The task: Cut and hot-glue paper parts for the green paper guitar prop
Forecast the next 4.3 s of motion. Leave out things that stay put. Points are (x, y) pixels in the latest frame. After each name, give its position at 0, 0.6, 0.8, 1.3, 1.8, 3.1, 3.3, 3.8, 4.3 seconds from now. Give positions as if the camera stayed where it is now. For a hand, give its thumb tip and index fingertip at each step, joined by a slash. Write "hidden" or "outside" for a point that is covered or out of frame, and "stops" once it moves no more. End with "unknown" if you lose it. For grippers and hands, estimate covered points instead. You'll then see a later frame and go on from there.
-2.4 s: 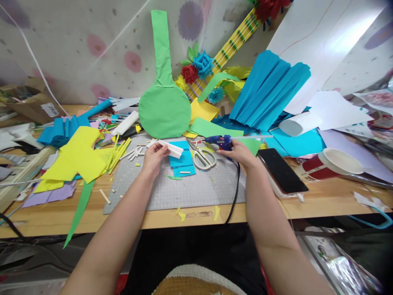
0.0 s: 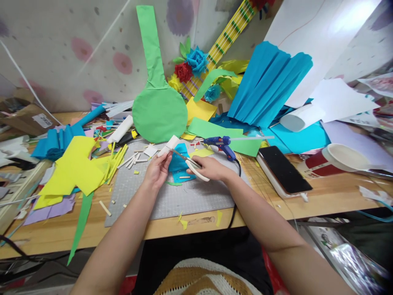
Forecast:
white-handled scissors: (190, 163) (190, 163) (190, 163) (195, 162) (192, 163) (190, 161) (191, 162) (188, 161) (193, 154)
folded white paper piece: (170, 146) (171, 145) (171, 145) (170, 148) (168, 149) (169, 149) (169, 149) (171, 149) (161, 154)
left hand: (167, 155)/(165, 150) (169, 155)/(168, 151) (168, 155)/(168, 151) (164, 151)/(156, 149) (169, 152)/(159, 142) (171, 153)/(159, 150) (171, 154)/(160, 150) (176, 156)/(164, 152) (167, 153)/(164, 152)
right hand: (186, 172)/(194, 169) (186, 170)/(193, 169) (186, 170)/(194, 169) (193, 171)/(198, 171) (190, 170)/(199, 172) (190, 169)/(198, 170) (190, 170)/(196, 170) (187, 170)/(195, 169) (195, 159)/(198, 155)

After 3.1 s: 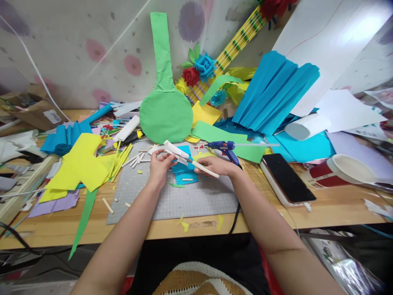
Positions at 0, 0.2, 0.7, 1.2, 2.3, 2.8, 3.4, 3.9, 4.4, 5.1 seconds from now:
blue hot glue gun: (226, 147) (226, 147) (226, 147) (226, 147) (228, 147) (205, 156) (205, 157) (205, 156) (207, 155) (213, 149)
white-handled scissors: (195, 164) (196, 164) (194, 164) (197, 157) (204, 169) stops
folded white paper piece: (175, 150) (175, 150) (177, 151) (166, 157) stops
small white paper strip: hidden hidden (167, 154) (168, 159) (175, 158) (177, 159) (178, 160) (180, 161) (181, 163) (183, 164)
left hand: (175, 155)/(164, 151) (176, 155)/(165, 151) (180, 157)/(169, 153) (172, 154)/(168, 153) (176, 156)/(174, 152) (177, 157)/(176, 152) (179, 158)/(177, 153) (181, 159)/(179, 155) (184, 162)/(182, 157) (185, 164)/(184, 160)
right hand: (194, 171)/(201, 173) (194, 172)/(199, 172) (190, 172)/(198, 172) (199, 162)/(202, 158) (220, 153)/(217, 156) (201, 163)/(204, 164) (201, 164)/(200, 161) (201, 163)/(201, 161) (202, 161)/(202, 160) (208, 154)/(209, 160)

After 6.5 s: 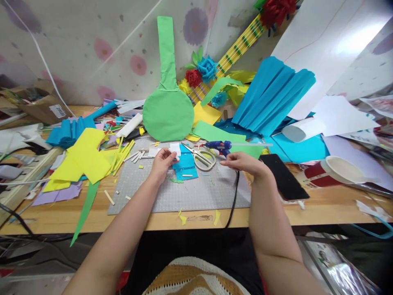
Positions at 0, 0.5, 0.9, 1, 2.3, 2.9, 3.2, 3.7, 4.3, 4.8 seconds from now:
small white paper strip: (176, 157) (184, 159) (183, 158) (183, 157) (188, 160) (183, 157) (182, 158) (178, 155) stops
left hand: (178, 153)/(172, 154) (188, 158)/(181, 157) (186, 157)/(180, 152) (186, 156)/(182, 151) (185, 162)/(187, 157) (183, 160)/(184, 158) (183, 160)/(183, 157) (178, 157)/(178, 156) (176, 158)/(176, 156) (178, 158)/(180, 157)
right hand: (218, 162)/(231, 165) (186, 160)/(190, 165) (187, 161)/(191, 166) (189, 161)/(192, 166) (190, 161)/(195, 168) (200, 157)/(202, 153) (200, 159)/(200, 155) (190, 168)/(195, 155) (188, 173)/(195, 167) (191, 170)/(200, 165)

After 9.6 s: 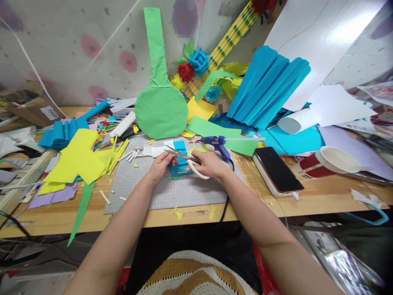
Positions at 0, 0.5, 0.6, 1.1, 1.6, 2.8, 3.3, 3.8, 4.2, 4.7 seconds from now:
white-handled scissors: (189, 161) (192, 157) (192, 156) (197, 153) (198, 153) (197, 153) (197, 154) (200, 156) stops
small white paper strip: (172, 155) (176, 155) (176, 157) (170, 152) (143, 136) hidden hidden hidden hidden hidden
small white paper square: (147, 151) (147, 151) (147, 151) (147, 151) (147, 151) hidden hidden hidden (150, 157) (151, 158)
left hand: (174, 154)/(175, 159) (175, 155)/(177, 157) (177, 156)/(177, 155) (173, 152)/(174, 154) (149, 138)/(144, 137) (125, 152)/(130, 145) (133, 153)/(127, 149) (138, 152)/(132, 153) (137, 152)/(131, 151) (130, 156)/(129, 153)
right hand: (186, 168)/(194, 163) (188, 162)/(196, 160) (188, 162)/(196, 159) (197, 156)/(204, 156) (197, 157)/(204, 156) (198, 158)/(204, 155) (196, 156)/(201, 148) (136, 157)/(140, 145) (155, 154)/(152, 145) (157, 155)/(156, 147)

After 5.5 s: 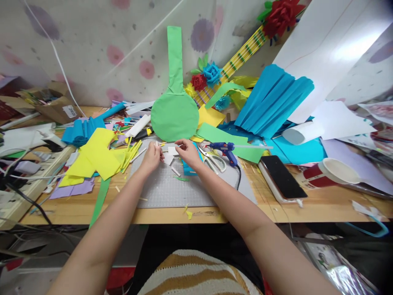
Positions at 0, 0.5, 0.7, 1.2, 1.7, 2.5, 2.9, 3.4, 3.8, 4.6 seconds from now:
bunch of small white paper tubes: (159, 148) (161, 153) (162, 153) (162, 153) (164, 154) (164, 160) (154, 154) (145, 152) (145, 156) (147, 159)
wide green paper strip: (222, 136) (222, 136) (222, 136) (222, 136) (222, 136) (222, 136) (222, 136) (221, 135) (213, 135) (184, 134)
left hand: (160, 146)/(160, 147) (164, 153)/(162, 148) (163, 154)/(162, 150) (154, 139)/(163, 146) (158, 138)/(162, 139) (169, 161)/(167, 164) (157, 155)/(155, 158) (143, 155)/(144, 155) (143, 158)/(143, 153) unknown
right hand: (176, 148)/(174, 144) (175, 152)/(172, 149) (174, 155)/(172, 152) (166, 156)/(165, 152) (164, 159)/(159, 152) (164, 156)/(168, 154) (170, 150)/(172, 151) (199, 136)/(198, 135) unknown

